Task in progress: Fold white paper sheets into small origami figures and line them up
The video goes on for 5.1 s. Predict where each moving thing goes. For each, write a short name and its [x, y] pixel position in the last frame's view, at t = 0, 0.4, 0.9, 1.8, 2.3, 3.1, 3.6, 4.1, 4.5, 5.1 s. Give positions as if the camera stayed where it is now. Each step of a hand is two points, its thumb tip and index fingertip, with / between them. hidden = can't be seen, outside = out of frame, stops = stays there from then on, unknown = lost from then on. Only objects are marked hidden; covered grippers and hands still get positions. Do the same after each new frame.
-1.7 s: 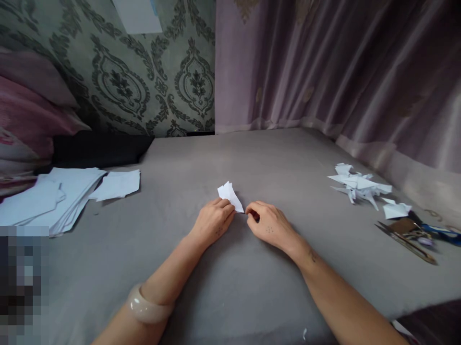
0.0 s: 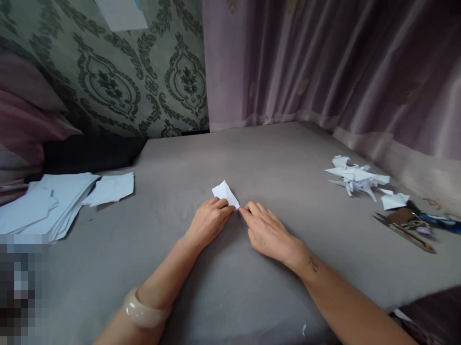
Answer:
left hand: [232, 212]/[235, 210] [226, 214]/[236, 211] [218, 214]/[224, 218] [222, 212]/[225, 214] [222, 209]/[226, 207] [204, 203]/[202, 190] [209, 211]/[211, 209] [221, 207]/[227, 204] [222, 213]/[233, 208] [221, 216]/[237, 212]
right hand: [254, 223]/[240, 216] [254, 222]/[235, 212] [254, 219]/[242, 217] [238, 208]/[235, 211] [240, 208]/[239, 211] [240, 215]/[227, 210] [243, 216]/[229, 208] [242, 218]/[227, 214] [249, 213]/[236, 215] [243, 205]/[241, 206]

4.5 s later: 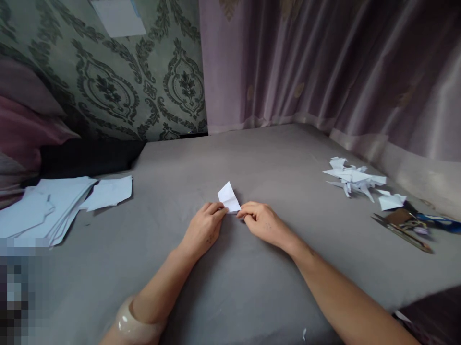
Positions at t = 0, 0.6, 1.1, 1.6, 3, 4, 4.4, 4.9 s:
small folded white origami paper: [229, 199] [228, 199] [228, 199] [229, 199] [226, 211] [225, 205] stops
left hand: [221, 216]/[231, 211] [220, 219]/[236, 215] [218, 220]/[238, 213] [217, 220]/[232, 217] [229, 223]/[228, 220] [229, 217]/[228, 221] [229, 216]/[227, 221] [228, 221]/[225, 221]
right hand: [248, 215]/[234, 218] [241, 208]/[240, 209] [243, 210]/[239, 208] [244, 218]/[233, 215] [242, 214]/[239, 215] [241, 214]/[238, 215] [245, 220]/[236, 222] [248, 230]/[233, 223]

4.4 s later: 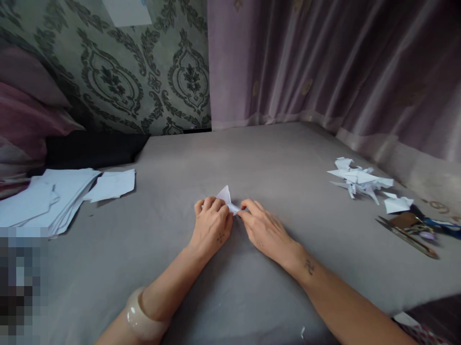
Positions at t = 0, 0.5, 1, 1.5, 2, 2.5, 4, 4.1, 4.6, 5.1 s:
small folded white origami paper: [227, 201] [227, 203] [226, 201] [227, 201] [229, 201] [228, 201] [228, 200] [229, 199] [230, 193] [229, 190]
left hand: [231, 213]/[229, 217] [230, 218]/[226, 217] [225, 212]/[235, 200] [225, 211]/[221, 212] [227, 218]/[235, 216] [228, 220]/[237, 216] [228, 220]/[241, 214] [227, 219]/[237, 216] [207, 190]/[206, 183] [218, 193]/[224, 194]
right hand: [247, 217]/[237, 219] [250, 228]/[234, 220] [249, 226]/[232, 217] [250, 227]/[234, 221] [252, 225]/[235, 222] [244, 210]/[240, 209] [246, 207]/[243, 206] [240, 210]/[239, 207] [246, 197]/[249, 194] [239, 201]/[241, 199]

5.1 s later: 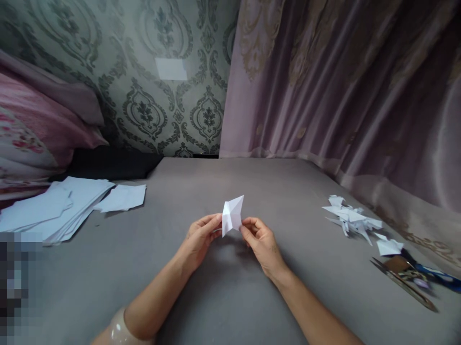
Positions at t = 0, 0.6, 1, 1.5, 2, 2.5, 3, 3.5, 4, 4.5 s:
small folded white origami paper: [232, 215] [233, 221] [235, 222] [232, 216] [233, 219] [233, 225] [234, 227] [233, 231] stops
left hand: [222, 216]/[227, 218] [224, 219]/[224, 218] [227, 224]/[225, 221] [223, 218]/[221, 215] [225, 219]/[224, 218] [230, 226]/[227, 218] [230, 227]/[230, 227] [231, 228]/[231, 228] [231, 228]/[230, 229] [233, 226]/[228, 230]
right hand: [241, 226]/[242, 224] [236, 231]/[236, 227] [239, 231]/[235, 230] [243, 225]/[242, 224] [243, 226]/[247, 219] [243, 227]/[239, 221] [242, 228]/[238, 226] [239, 229]/[236, 227] [240, 228]/[237, 231] [240, 232]/[236, 235]

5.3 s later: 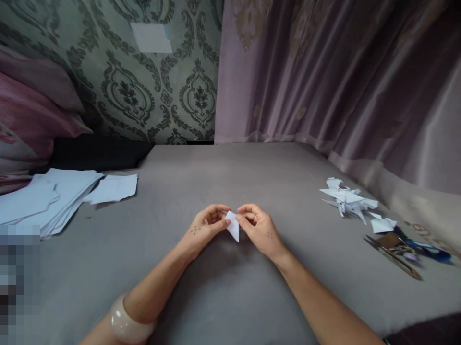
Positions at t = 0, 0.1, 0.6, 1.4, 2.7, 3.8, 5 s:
small folded white origami paper: [233, 225] [234, 235] [238, 211] [235, 213] [227, 210] [222, 213] [226, 223]
left hand: [234, 220]/[231, 213] [237, 224]/[234, 224] [230, 212]/[228, 215] [234, 218]/[232, 218] [228, 216]/[226, 212] [223, 211]/[223, 212] [229, 215]/[223, 209]
right hand: [236, 217]/[238, 213] [235, 219]/[236, 215] [237, 214]/[234, 213] [237, 216]/[235, 219] [231, 215]/[231, 214] [226, 210]/[225, 212] [226, 209]/[223, 210]

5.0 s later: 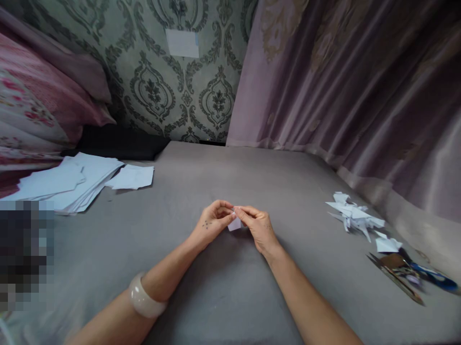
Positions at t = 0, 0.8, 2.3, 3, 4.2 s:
left hand: [239, 215]/[233, 209] [240, 217]/[240, 220] [228, 216]/[230, 217] [227, 213]/[227, 216] [220, 221]/[229, 222]
right hand: [237, 209]/[233, 209] [241, 207]/[237, 214] [239, 217]/[235, 217] [239, 213]/[239, 217] [248, 219]/[235, 217]

